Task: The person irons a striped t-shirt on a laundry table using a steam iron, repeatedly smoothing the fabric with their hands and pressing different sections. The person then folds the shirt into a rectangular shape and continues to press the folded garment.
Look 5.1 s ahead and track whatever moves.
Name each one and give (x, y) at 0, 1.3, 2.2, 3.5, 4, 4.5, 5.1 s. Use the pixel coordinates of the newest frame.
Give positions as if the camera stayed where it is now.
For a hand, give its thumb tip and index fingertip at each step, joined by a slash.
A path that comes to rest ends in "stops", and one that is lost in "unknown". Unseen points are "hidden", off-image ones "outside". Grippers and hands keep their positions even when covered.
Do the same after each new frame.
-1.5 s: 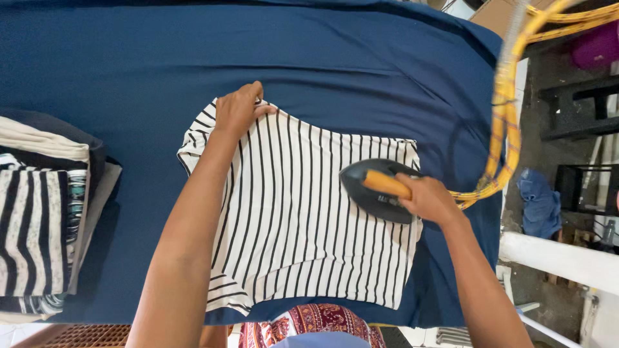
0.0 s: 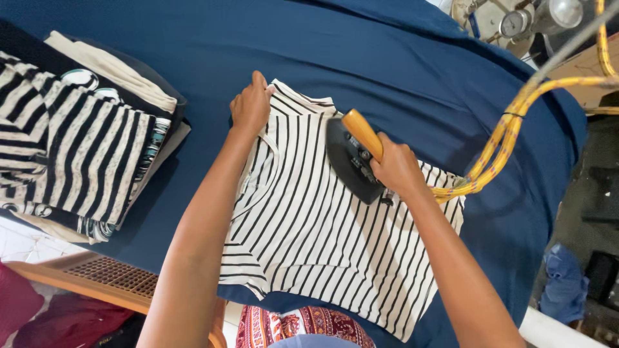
black steam iron with wooden handle: (356, 155) (308, 139) (302, 168) (290, 188) (269, 242) (224, 242) (294, 203)
white t-shirt with thin black stripes: (324, 215) (323, 217) (321, 206) (302, 220) (303, 226) (300, 225) (322, 214)
left hand: (273, 87)/(262, 86) (254, 117)/(241, 114) (237, 102)/(230, 104) (182, 234)/(174, 237) (182, 234)/(181, 249) (190, 256)/(169, 262) (252, 296)/(258, 293)
right hand: (374, 157)/(377, 135) (325, 135)/(314, 116) (319, 174)/(309, 161) (308, 181)/(313, 167) (283, 240)/(274, 227) (239, 239)/(230, 228) (315, 202)/(308, 181)

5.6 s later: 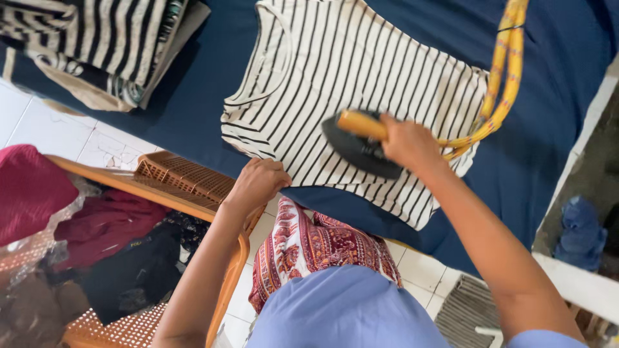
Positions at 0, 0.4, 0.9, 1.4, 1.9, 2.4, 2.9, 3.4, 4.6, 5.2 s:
black steam iron with wooden handle: (364, 140) (408, 90) (402, 115) (403, 164) (394, 120) (353, 71) (351, 160) (470, 102) (475, 94) (411, 141)
left hand: (285, 185)/(287, 185) (389, 190)/(387, 188) (384, 209)/(374, 198) (315, 115)/(299, 85) (280, 101)/(261, 74) (274, 101)/(257, 73) (272, 102)/(254, 75) (319, 118)/(312, 91) (320, 121)/(309, 89) (274, 115)/(254, 87)
right hand: (384, 140)/(383, 118) (434, 87)/(434, 72) (422, 117)/(419, 100) (420, 170)/(421, 155) (408, 127)/(398, 114) (377, 59)/(378, 46) (366, 161)/(358, 143) (498, 100)/(502, 91) (500, 91)/(511, 83) (426, 149)/(431, 129)

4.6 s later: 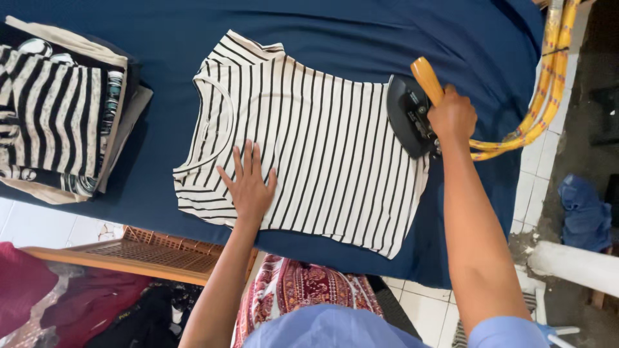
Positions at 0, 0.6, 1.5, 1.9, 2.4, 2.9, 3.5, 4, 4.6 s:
black steam iron with wooden handle: (416, 111) (361, 173) (287, 148) (245, 95) (222, 103) (246, 202) (234, 210) (332, 122) (345, 213)
left hand: (272, 171)/(255, 146) (227, 176)/(202, 157) (195, 188)/(181, 171) (193, 192)/(179, 177) (193, 197)/(179, 179) (159, 198)/(150, 179) (147, 193)/(124, 177) (237, 172)/(201, 160) (235, 168)/(203, 157)
right hand: (438, 104)/(446, 94) (375, 179)/(377, 157) (300, 134)/(300, 122) (253, 84)/(253, 62) (230, 84)/(222, 62) (255, 193)/(243, 182) (243, 201)/(231, 190) (353, 110)/(356, 94) (362, 215)/(353, 196)

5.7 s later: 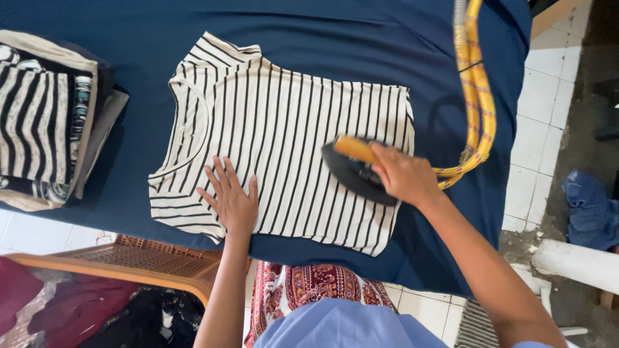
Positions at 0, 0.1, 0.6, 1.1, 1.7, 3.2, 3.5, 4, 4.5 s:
black steam iron with wooden handle: (362, 169) (367, 144) (349, 150) (376, 213) (363, 168) (356, 129) (346, 143) (329, 219) (257, 187)
left hand: (253, 178)/(223, 159) (254, 176)/(224, 159) (253, 176)/(224, 158) (254, 174)/(224, 157) (252, 175)/(224, 158) (330, 253)/(336, 236) (340, 252)/(337, 247) (196, 204)/(154, 195) (160, 197)/(154, 202)
right hand: (372, 167)/(374, 144) (380, 139)/(383, 116) (358, 156)/(363, 137) (395, 228)/(390, 209) (372, 182)/(370, 154) (372, 123)/(380, 111) (361, 147)/(361, 134) (347, 226)/(345, 210) (275, 176)/(257, 151)

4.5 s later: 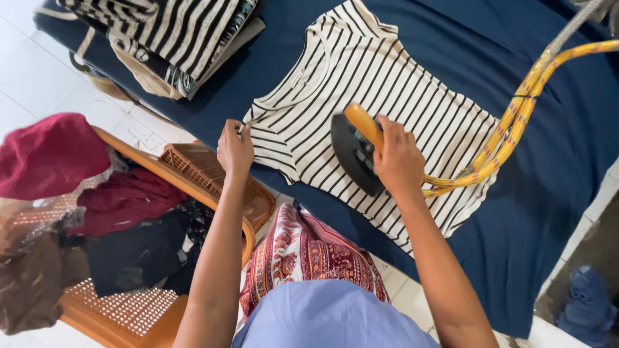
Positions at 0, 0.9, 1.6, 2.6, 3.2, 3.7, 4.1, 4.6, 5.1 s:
black steam iron with wooden handle: (359, 149) (287, 136) (392, 158) (399, 133) (367, 144) (414, 85) (388, 96) (400, 58) (380, 50)
white t-shirt with thin black stripes: (372, 130) (369, 124) (375, 129) (397, 121) (376, 119) (385, 117) (374, 116) (391, 121) (393, 128)
left hand: (248, 123)/(239, 125) (246, 120)/(243, 129) (260, 105)/(248, 104) (322, 94)/(310, 96) (348, 56)/(332, 58) (340, 44)/(328, 46) (383, 29)/(381, 18) (367, 14)/outside (347, 20)/(337, 19)
right hand: (378, 146)/(380, 115) (292, 129)/(295, 113) (411, 159)/(424, 148) (417, 139)/(431, 125) (374, 153)/(387, 127) (428, 82)/(447, 57) (400, 102)/(414, 78) (413, 55)/(430, 26) (391, 48)/(396, 15)

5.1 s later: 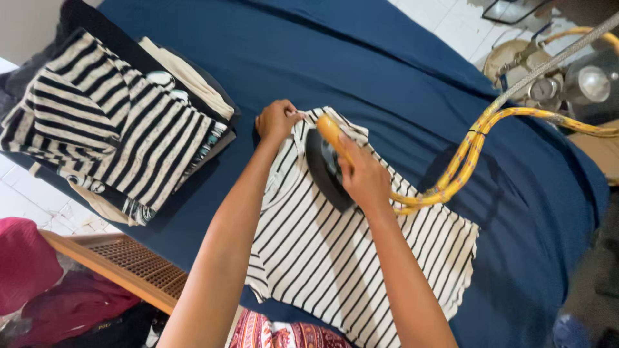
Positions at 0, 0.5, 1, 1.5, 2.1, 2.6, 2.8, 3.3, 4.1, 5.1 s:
black steam iron with wooden handle: (332, 164) (312, 203) (266, 253) (304, 292) (396, 257) (395, 286) (418, 304) (425, 307) (457, 248) (397, 251)
white t-shirt with thin black stripes: (353, 237) (336, 244) (341, 239) (347, 245) stops
left hand: (303, 117)/(294, 115) (239, 205)/(225, 197) (216, 214)/(209, 216) (228, 214)/(211, 198) (309, 233)/(291, 204) (308, 235)/(290, 208) (312, 239)/(293, 212) (422, 225)/(427, 208) (439, 115)/(435, 101) (306, 242)/(285, 214)
right hand: (342, 161)/(343, 135) (316, 198)/(322, 173) (264, 254)/(253, 231) (298, 304)/(290, 278) (406, 254)/(415, 233) (397, 284)/(405, 259) (421, 305)/(426, 278) (418, 323)/(416, 300) (448, 243)/(464, 222) (403, 246)/(413, 225)

